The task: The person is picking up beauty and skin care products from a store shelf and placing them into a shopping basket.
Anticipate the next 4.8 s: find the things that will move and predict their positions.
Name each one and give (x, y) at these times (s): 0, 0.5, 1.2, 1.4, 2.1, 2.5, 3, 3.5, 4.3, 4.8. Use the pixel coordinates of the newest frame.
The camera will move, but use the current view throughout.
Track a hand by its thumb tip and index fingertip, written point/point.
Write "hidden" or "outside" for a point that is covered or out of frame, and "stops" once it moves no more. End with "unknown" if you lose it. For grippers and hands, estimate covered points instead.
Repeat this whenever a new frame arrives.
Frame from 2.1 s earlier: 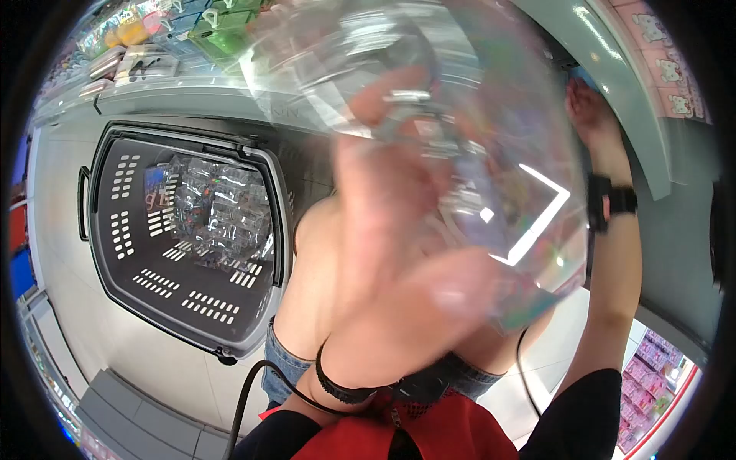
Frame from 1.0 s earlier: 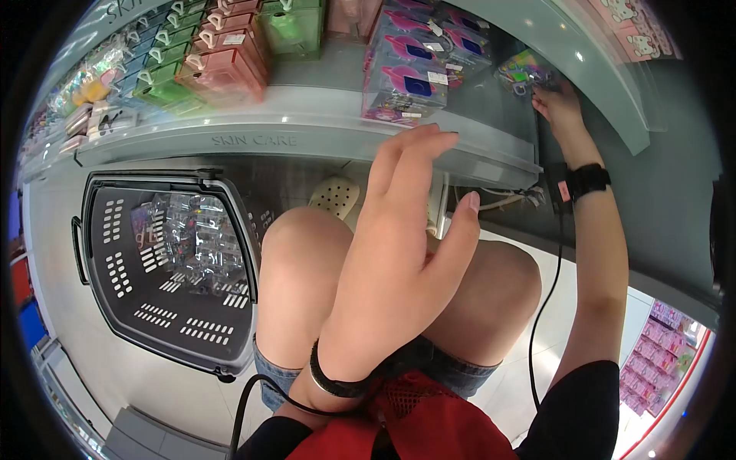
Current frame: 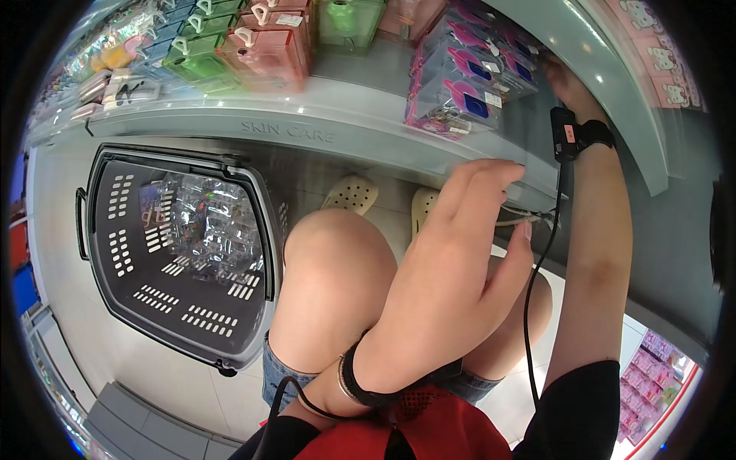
clear box with lavender-handled eyelash curler: hidden hidden hidden hidden hidden hidden hidden (245, 245) (209, 255) outside
left hand: (518, 230)/(515, 169) (518, 231)/(517, 172) (517, 230)/(515, 175) (517, 253)/(509, 186) (214, 239)/(213, 223) (237, 260)/(228, 248) (249, 251)/(234, 231) (266, 261)/(239, 234) (189, 267)/(177, 223) outside/(267, 422)
right hand: (564, 42)/(560, 37) (545, 46)/(543, 36) (544, 53)/(539, 48) (566, 86)/(558, 74) (564, 300)/(564, 285) (554, 313)/(548, 304) (494, 365)/(487, 357) (488, 364)/(476, 362) (457, 383)/(443, 370) (386, 455)/outside

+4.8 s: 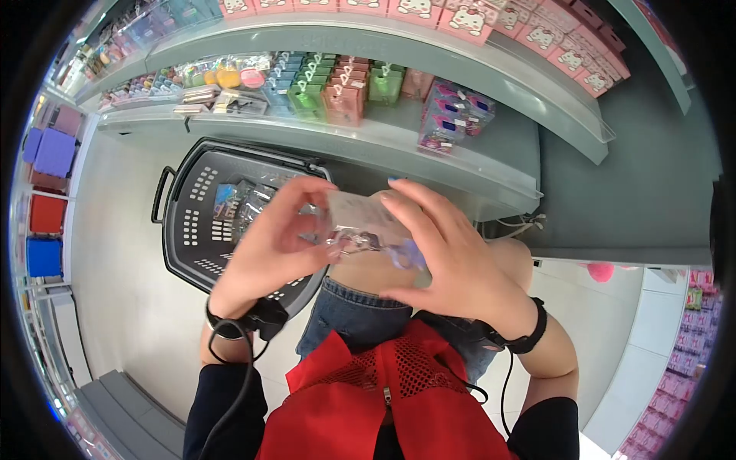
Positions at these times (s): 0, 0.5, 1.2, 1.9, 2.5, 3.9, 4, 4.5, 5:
clear box with lavender-handled eyelash curler: (370, 233) (486, 213) (534, 129) (522, 108) (533, 103) hidden hidden hidden hidden
holographic eyelash curler box with white back label: hidden hidden hidden hidden hidden (280, 230) (279, 228) (320, 195) (483, 182)
left hand: (346, 249)/(345, 187) (337, 211)/(350, 195) (320, 231)/(329, 222) (314, 228)/(322, 229) (309, 225)/(318, 226) (287, 236)/(265, 217) (279, 232)/(261, 214) (297, 230)/(289, 173) (347, 207)/(346, 168)
right hand: (395, 265)/(393, 196) (522, 214)/(502, 198) (536, 125)/(541, 121) (528, 104)/(533, 101) (537, 99)/(533, 95) (538, 211)/(537, 198) (534, 205)/(533, 191) (443, 227)/(439, 181) (497, 189)/(493, 180)

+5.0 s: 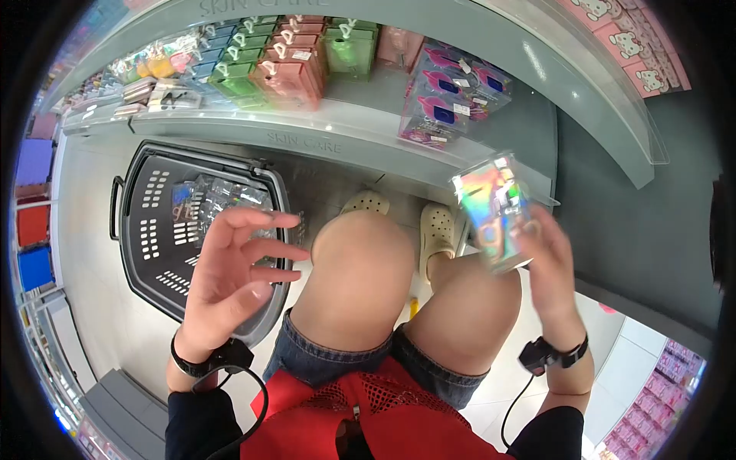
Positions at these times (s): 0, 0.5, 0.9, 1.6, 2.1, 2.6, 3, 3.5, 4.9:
holographic eyelash curler box with white back label: (495, 212) (543, 124) (525, 93) hidden hidden hidden hidden hidden hidden
clear box with pink eyelash curler: hidden hidden hidden hidden hidden (246, 225) (252, 218) (227, 220) (516, 89)
left hand: (270, 289)/(269, 214) (241, 256)/(244, 210) (233, 245)/(238, 206) (228, 235)/(234, 208) (220, 214)/(215, 196) (250, 232)/(233, 215) (258, 216)/(236, 201) (194, 237)/(196, 216) (249, 238)/(259, 210)
right hand: (515, 230)/(510, 206) (538, 132)/(543, 124) (526, 96)/(529, 91) (529, 53)/(528, 53) (558, 90)/(545, 79) (571, 170)/(569, 152) (556, 183)/(551, 167) (448, 256)/(441, 191) (510, 69)/(517, 66)

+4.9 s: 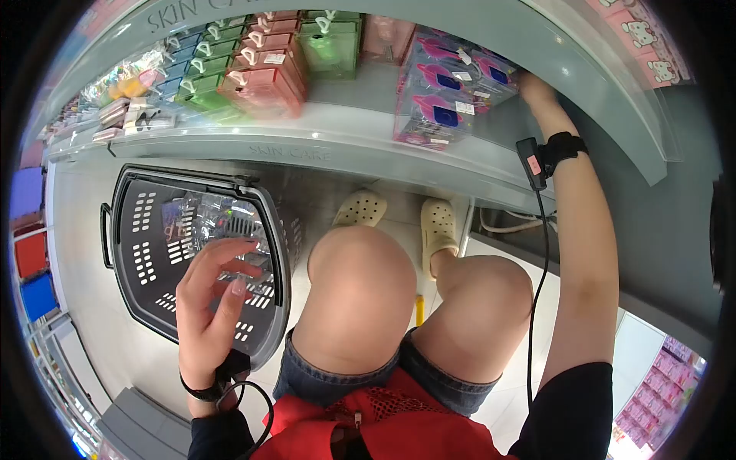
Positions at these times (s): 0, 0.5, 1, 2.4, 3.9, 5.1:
clear box with purple beauty tool: hidden hidden hidden (188, 273) (205, 240) (567, 199)
clear holographic box with silver and purple eyelash curler: hidden hidden hidden hidden (207, 230) (388, 335)
left hand: (239, 277)/(246, 243) (188, 235)/(183, 220) (238, 215)/(240, 199) (185, 285)/(174, 266) (219, 242)/(208, 238) (337, 381)/(367, 298)
right hand: (509, 55)/(516, 51) (523, 68)/(526, 70) (553, 133)/(553, 126) (554, 183)/(564, 153) (547, 194)/(555, 164) (594, 206)/(571, 194)

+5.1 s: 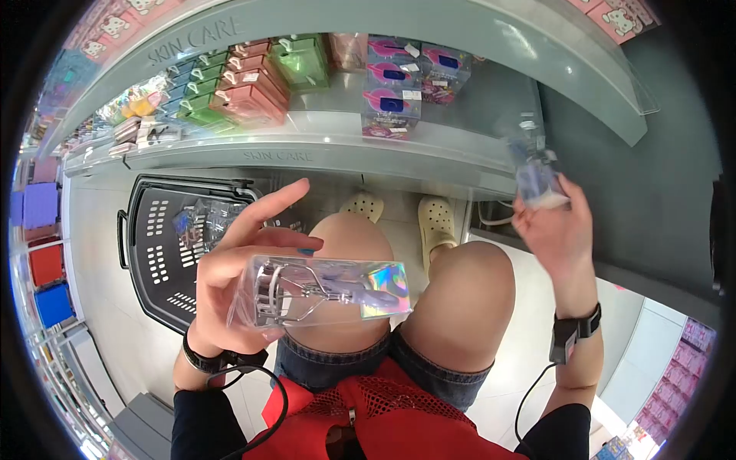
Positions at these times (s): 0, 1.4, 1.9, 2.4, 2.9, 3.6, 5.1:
clear box with purple beauty tool: (536, 168) (513, 59) hidden hidden hidden hidden hidden
clear holographic box with silver and purple eyelash curler: (322, 292) (340, 217) (458, 189) (534, 84) (533, 65) hidden hidden
left hand: (278, 333)/(299, 255) (312, 265)/(314, 197) (327, 262)/(329, 182) (275, 239)/(295, 211) (238, 225)/(271, 217) (218, 221)/(247, 218) (239, 287)/(219, 267)
right hand: (567, 171)/(542, 164) (522, 76)/(513, 76) (508, 170)/(503, 125) (544, 87)/(549, 79) (545, 56)/(550, 51) (531, 52)/(526, 51) (461, 221)/(445, 196)

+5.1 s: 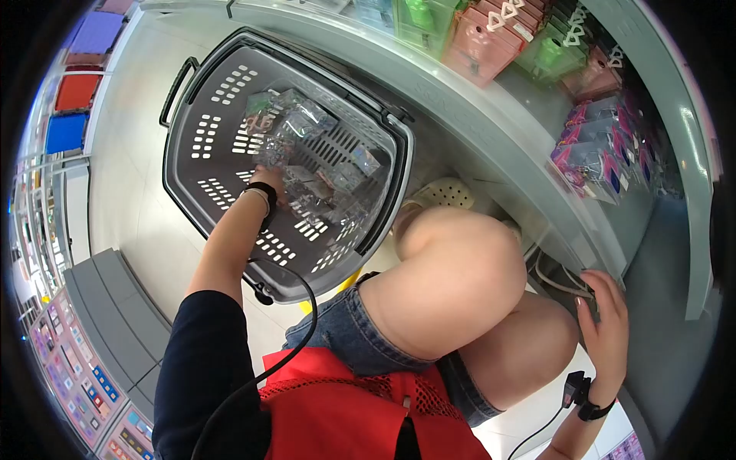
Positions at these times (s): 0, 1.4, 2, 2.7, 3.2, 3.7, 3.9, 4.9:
clear box with small lavender beauty tool set: hidden (297, 170) (294, 165) (499, 400) (506, 400) (523, 379) (531, 372) (492, 413)
left hand: (284, 203)/(270, 170) (295, 190)/(297, 174) (284, 180)/(284, 161) (457, 421)/(510, 404) (483, 399)/(503, 394) (453, 378)/(474, 405) (475, 394)/(507, 387) (446, 388)/(480, 333)
right hand: (585, 299)/(588, 274) (582, 298)/(582, 276) (591, 298)/(593, 279) (519, 392)/(555, 367) (505, 400)/(550, 367) (512, 378)/(570, 350) (508, 392)/(561, 344) (527, 451)/(539, 440)

